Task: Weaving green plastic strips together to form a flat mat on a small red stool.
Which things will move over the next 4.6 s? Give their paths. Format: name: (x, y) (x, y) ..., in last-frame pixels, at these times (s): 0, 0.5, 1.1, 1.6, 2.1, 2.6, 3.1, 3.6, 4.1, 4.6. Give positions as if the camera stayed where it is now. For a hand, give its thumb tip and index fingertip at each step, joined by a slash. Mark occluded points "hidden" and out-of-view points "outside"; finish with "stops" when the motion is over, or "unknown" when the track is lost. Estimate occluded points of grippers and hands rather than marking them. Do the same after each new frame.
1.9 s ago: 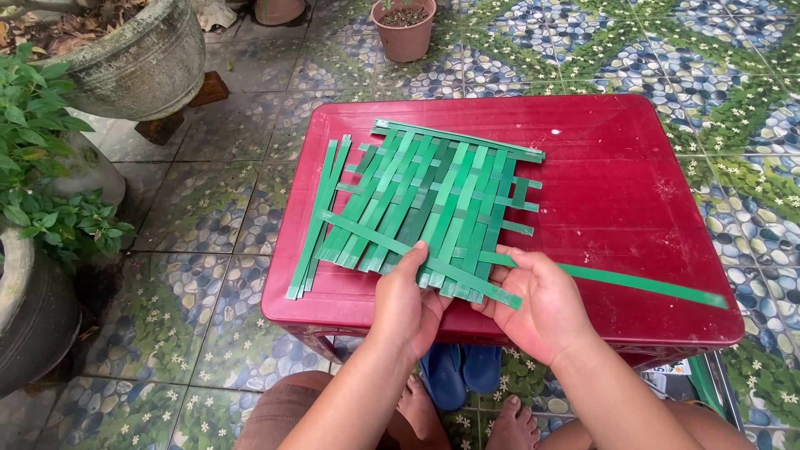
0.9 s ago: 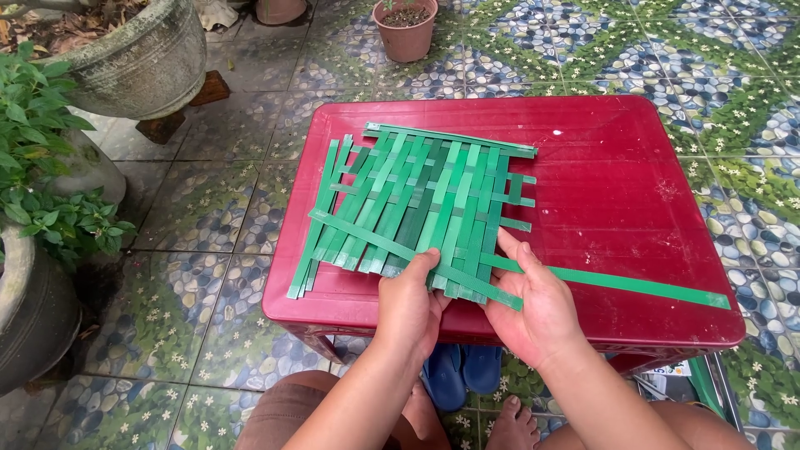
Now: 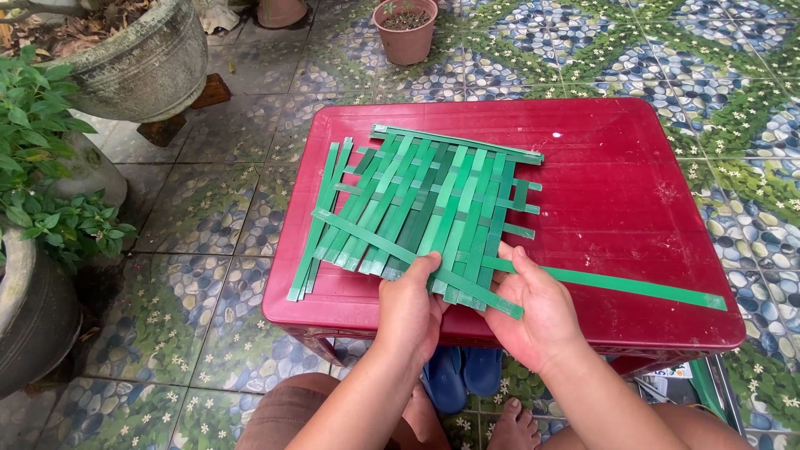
woven green strip mat: (426, 214) (429, 215) (436, 208) (434, 208) (474, 218) (485, 220) stops
long green plastic strip: (594, 280) (594, 282) (594, 279) (570, 281) (535, 301) (506, 304) (502, 303) (519, 307) (509, 305) (500, 301)
left hand: (441, 248)/(416, 259) (441, 249)/(426, 254) (445, 257)/(457, 250) (437, 264)/(443, 264) (454, 272)/(466, 259) (453, 270)/(460, 267) (450, 265)/(456, 265) (451, 265)/(461, 258) (452, 265)/(462, 267) (448, 264)/(458, 260)
right hand: (517, 251)/(480, 235) (496, 260)/(473, 245) (506, 252)/(476, 246) (547, 275)/(520, 257) (528, 309)/(500, 246) (507, 317)/(466, 253) (505, 313)/(467, 254) (508, 317)/(490, 248) (502, 314)/(474, 250) (490, 315)/(484, 238)

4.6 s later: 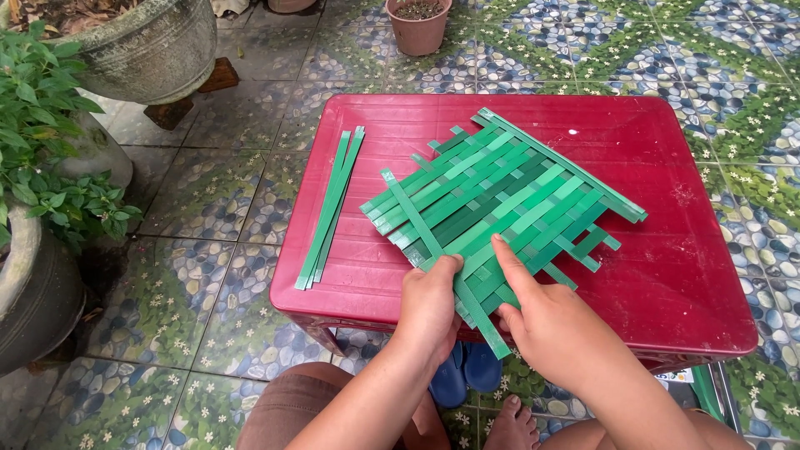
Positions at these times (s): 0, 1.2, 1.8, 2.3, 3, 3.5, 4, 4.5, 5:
left hand: (458, 258)/(468, 255) (456, 255)/(466, 251) (460, 252)/(467, 248) (439, 238)/(451, 236) (433, 236)/(440, 235) stops
right hand: (500, 311)/(496, 233) (517, 316)/(510, 250) (505, 312)/(505, 241) (510, 310)/(507, 239) (506, 314)/(501, 243) (496, 313)/(495, 238) (495, 315)/(493, 239) (501, 317)/(500, 239) (501, 314)/(500, 238)

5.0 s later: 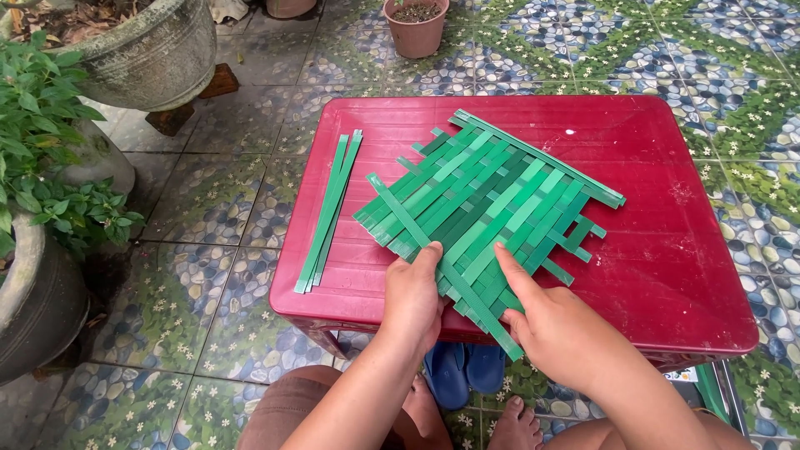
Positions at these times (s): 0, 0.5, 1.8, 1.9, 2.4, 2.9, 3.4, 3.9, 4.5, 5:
long green plastic strip: (512, 301) (512, 300) (522, 298) (521, 298) (524, 300) (530, 304) (528, 302) (522, 298) (517, 296) (526, 296)
left hand: (436, 243)/(441, 236) (434, 243)/(441, 235) (434, 245)/(444, 241) (432, 246)/(446, 244) (434, 246)/(447, 246) (434, 248)/(445, 239) (434, 249)/(445, 249) (434, 249)/(444, 255) (433, 250)/(446, 247) (440, 248)/(439, 242)
right hand: (501, 316)/(500, 240) (500, 316)/(499, 238) (510, 313)/(511, 240) (510, 312)/(511, 240) (512, 315)/(513, 241) (518, 315)/(516, 243) (518, 317)/(514, 244) (515, 316)/(510, 240) (509, 313)/(507, 237) (520, 306)/(499, 245)

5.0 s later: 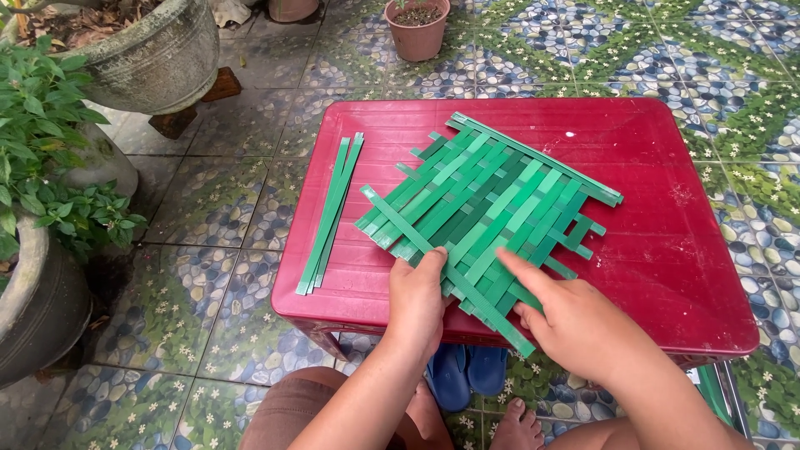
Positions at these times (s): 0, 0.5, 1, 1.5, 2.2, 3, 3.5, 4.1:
woven green strip mat: (485, 221) (483, 220) (483, 220) (479, 217) (481, 218) (467, 214) stops
long green plastic strip: (526, 296) (531, 302) (535, 308) (530, 310) (538, 307) (515, 303) (504, 302) (501, 297)
left hand: (440, 249)/(440, 242) (440, 249)/(445, 232) (438, 248)/(437, 234) (436, 250)/(436, 234) (417, 232)/(424, 243) (410, 222)/(404, 232) (409, 224)/(403, 239) (396, 224)/(407, 233)
right hand: (520, 306)/(499, 245) (521, 308)/(490, 260) (521, 319)/(529, 235) (530, 325)/(533, 259) (537, 322)/(532, 251) (516, 325)/(514, 246) (505, 322)/(501, 249) (503, 318)/(489, 257)

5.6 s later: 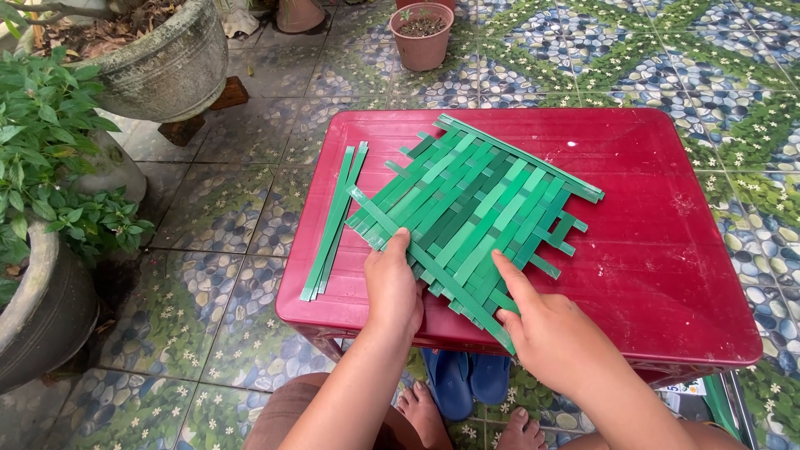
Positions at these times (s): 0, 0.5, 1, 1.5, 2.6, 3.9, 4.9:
woven green strip mat: (471, 224) (476, 226) (479, 228) (501, 220) (484, 220) (481, 220) (486, 224)
long green plastic strip: (505, 302) (502, 303) (504, 303) (534, 365) (520, 320) stops
left hand: (402, 232)/(409, 235) (394, 215)/(405, 216) (400, 226)/(404, 226) (419, 231)/(422, 223) (412, 234)/(400, 239) (415, 228)/(403, 241) (425, 233)/(419, 222)
right hand: (500, 317)/(498, 250) (499, 315)/(493, 252) (501, 317)/(493, 255) (475, 287)/(459, 237) (526, 331)/(537, 337) (532, 327)/(538, 320) (530, 331)/(545, 329)

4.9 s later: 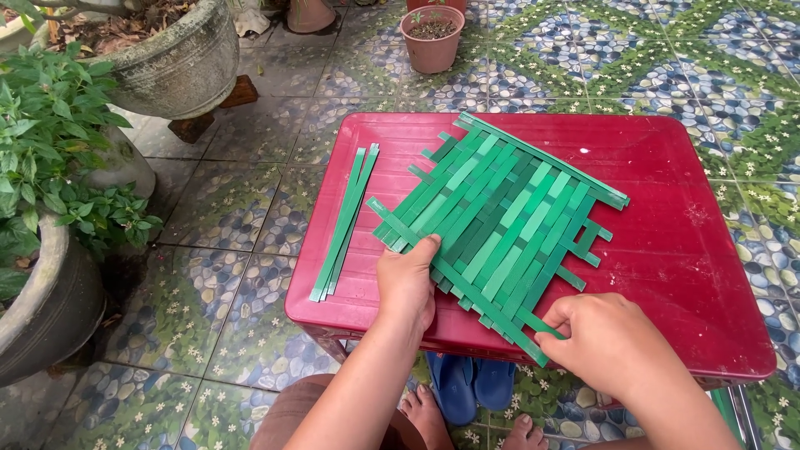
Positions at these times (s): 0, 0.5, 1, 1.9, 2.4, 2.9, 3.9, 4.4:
left hand: (437, 236)/(431, 225) (434, 234)/(427, 223) (424, 232)/(417, 235) (438, 233)/(414, 227) (438, 234)/(412, 226) (439, 232)/(413, 224) (399, 231)/(402, 249) (398, 234)/(391, 260)
right hand: (541, 337)/(555, 336) (536, 337)/(551, 329) (535, 340)/(551, 333) (537, 335)/(550, 326) (536, 331)/(547, 323) (529, 326)/(537, 311) (535, 330)/(543, 316) (536, 332)/(546, 319)

